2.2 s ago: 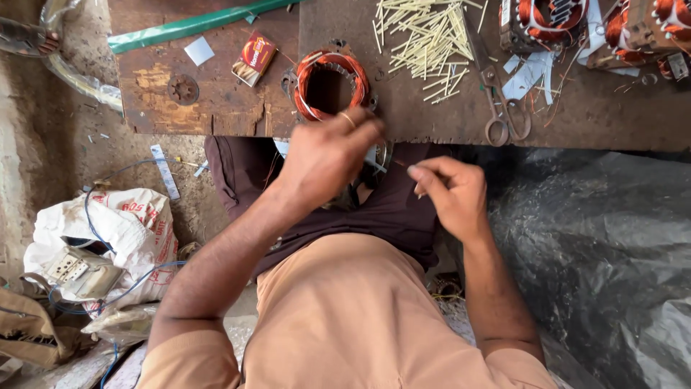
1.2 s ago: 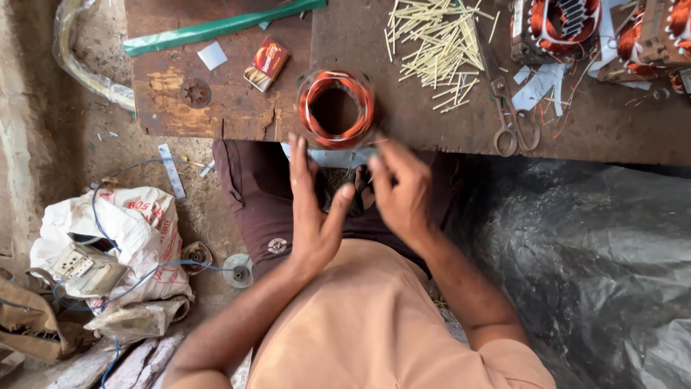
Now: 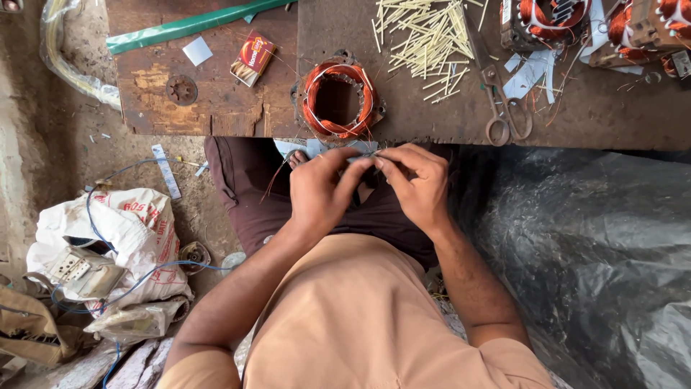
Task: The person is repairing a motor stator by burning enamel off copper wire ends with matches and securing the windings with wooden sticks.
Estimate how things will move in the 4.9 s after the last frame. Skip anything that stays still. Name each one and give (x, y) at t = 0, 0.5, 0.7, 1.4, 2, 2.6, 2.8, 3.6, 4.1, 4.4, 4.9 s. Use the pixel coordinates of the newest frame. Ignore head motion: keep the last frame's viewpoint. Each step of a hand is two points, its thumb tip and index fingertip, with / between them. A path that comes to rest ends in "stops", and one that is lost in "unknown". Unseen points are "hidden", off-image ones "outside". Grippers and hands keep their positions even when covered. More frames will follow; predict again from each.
left hand: (367, 162)/(361, 149) (355, 157)/(361, 172) (367, 158)/(384, 168) (353, 145)/(353, 115) (347, 151)/(370, 125) (352, 154)/(368, 137) (353, 153)/(368, 134) (374, 125)/(373, 117) (319, 73)/(317, 70) (277, 180)/(265, 174) (350, 163)/(354, 143)
right hand: (381, 160)/(379, 151) (401, 198)/(404, 201) (386, 217)/(386, 212) (396, 167)/(393, 166) (400, 193)/(400, 189) (418, 184)/(416, 184) (427, 172)/(424, 173) (378, 153)/(379, 135) (388, 193)/(383, 184) (400, 219)/(398, 211) (414, 137)/(415, 131)

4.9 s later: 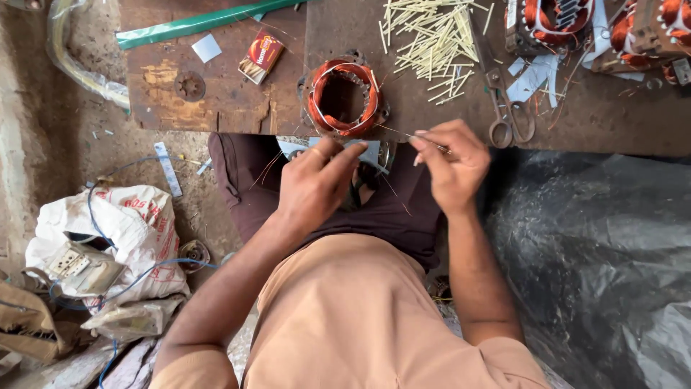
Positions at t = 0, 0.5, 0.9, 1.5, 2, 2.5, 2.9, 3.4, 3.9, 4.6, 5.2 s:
pale yellow sleeve stick: hidden hidden hidden hidden hidden hidden hidden (475, 171) (464, 177) (439, 171) (440, 170)
left hand: (355, 165)/(360, 145) (388, 299)/(417, 291) (356, 171)/(363, 151) (389, 173)/(394, 167) (399, 167)/(397, 151) (389, 179)/(393, 169) (405, 179)/(407, 169) (413, 178)/(416, 169) (412, 178)/(415, 167) (412, 176)/(413, 165) (411, 175)/(411, 162)
right hand: (418, 140)/(419, 134) (418, 162)/(419, 153) (395, 142)/(396, 134) (484, 183)/(474, 176) (387, 161)/(386, 152) (486, 92)/(485, 93) (455, 76)/(461, 74) (482, 168)/(500, 156) (461, 174)/(490, 168) (440, 171)/(466, 161) (443, 171)/(466, 157)

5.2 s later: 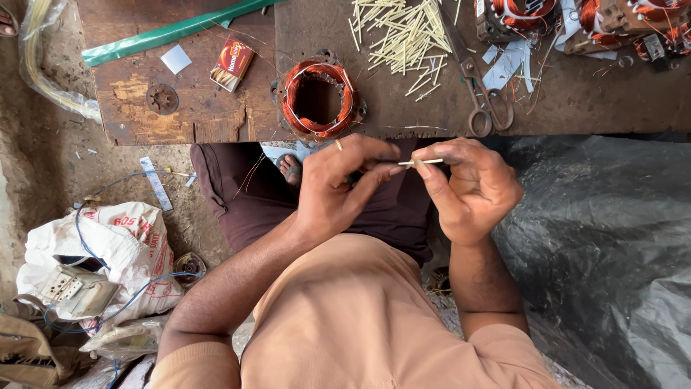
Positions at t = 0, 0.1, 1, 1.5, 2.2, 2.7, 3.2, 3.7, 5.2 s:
pale yellow sleeve stick: (421, 162) (418, 162) (377, 143) (352, 146) (342, 103) stops
left hand: (394, 169)/(392, 156) (392, 168)/(387, 147) (371, 152)/(370, 121) (371, 202)/(379, 189) (348, 160)/(354, 145) (349, 165)/(360, 154) (350, 161)/(352, 150) (351, 165)/(352, 154) (333, 144)/(331, 136)
right hand: (425, 163)/(447, 147) (422, 162)/(445, 144) (387, 146)/(421, 107) (362, 148)/(365, 138) (374, 191)/(371, 184) (378, 189)/(375, 183) (361, 180)/(358, 173) (376, 163)/(370, 158) (430, 134)/(429, 128)

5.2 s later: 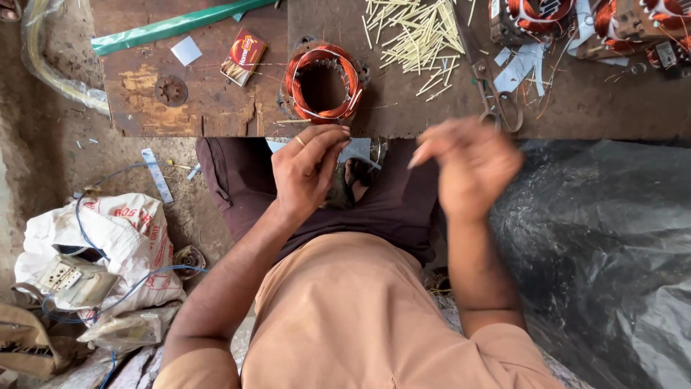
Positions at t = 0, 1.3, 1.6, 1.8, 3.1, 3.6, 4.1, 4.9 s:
pale yellow sleeve stick: (415, 160) (408, 151) (395, 154) (395, 150) (325, 134) (325, 126) hidden hidden
left hand: (343, 142)/(343, 133) (373, 164)/(374, 150) (371, 164)/(372, 149) (364, 161)/(362, 132) (324, 157)/(311, 138) (334, 159)/(349, 135) (340, 139)/(358, 121) (350, 136)/(362, 117)
right hand: (442, 135)/(442, 129) (409, 154)/(428, 134) (398, 156)/(413, 137) (396, 152)/(411, 141) (378, 115)/(373, 106) (379, 149)/(373, 147) (384, 129)/(386, 114) (375, 137)/(377, 126)

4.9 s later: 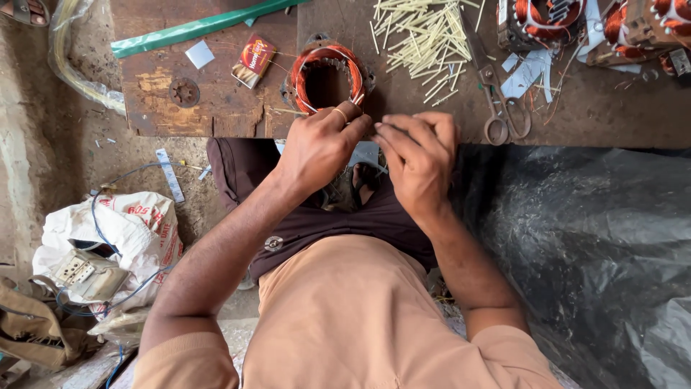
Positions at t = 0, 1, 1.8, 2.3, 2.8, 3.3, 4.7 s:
right hand: (378, 136)/(380, 125) (384, 121)/(384, 115) (371, 146)/(373, 137) (370, 145)/(372, 136) (374, 140)/(378, 137) (383, 121)/(386, 118) (382, 133)/(384, 124)

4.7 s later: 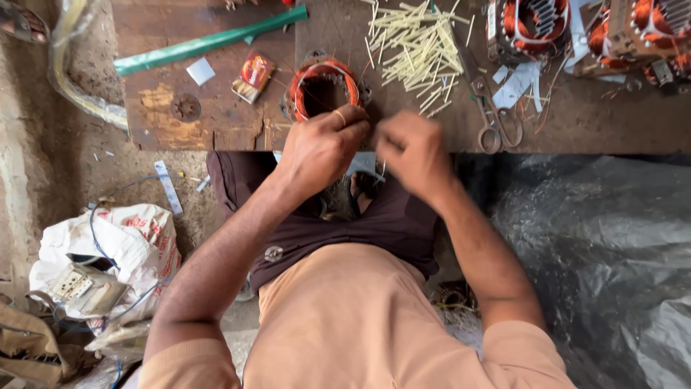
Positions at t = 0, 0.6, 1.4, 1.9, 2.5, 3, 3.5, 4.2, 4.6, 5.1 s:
pale yellow sleeve stick: hidden hidden hidden hidden hidden hidden hidden (448, 179) (438, 180) (385, 158)
left hand: (359, 137)/(366, 125) (355, 140)/(367, 124) (389, 215)/(406, 204) (318, 170)/(283, 128) (360, 161)/(364, 144) (367, 217)/(376, 219) (355, 164)/(355, 139) (387, 176)/(386, 162) (387, 177)/(386, 165) (374, 168)/(373, 145)
right hand: (381, 142)/(382, 133) (385, 128)/(387, 120) (427, 117)/(422, 98) (372, 132)/(373, 106) (395, 173)/(398, 167) (437, 94)/(440, 85) (426, 85)/(431, 79) (462, 181)/(490, 171) (447, 182)/(471, 171) (396, 158)/(425, 124)

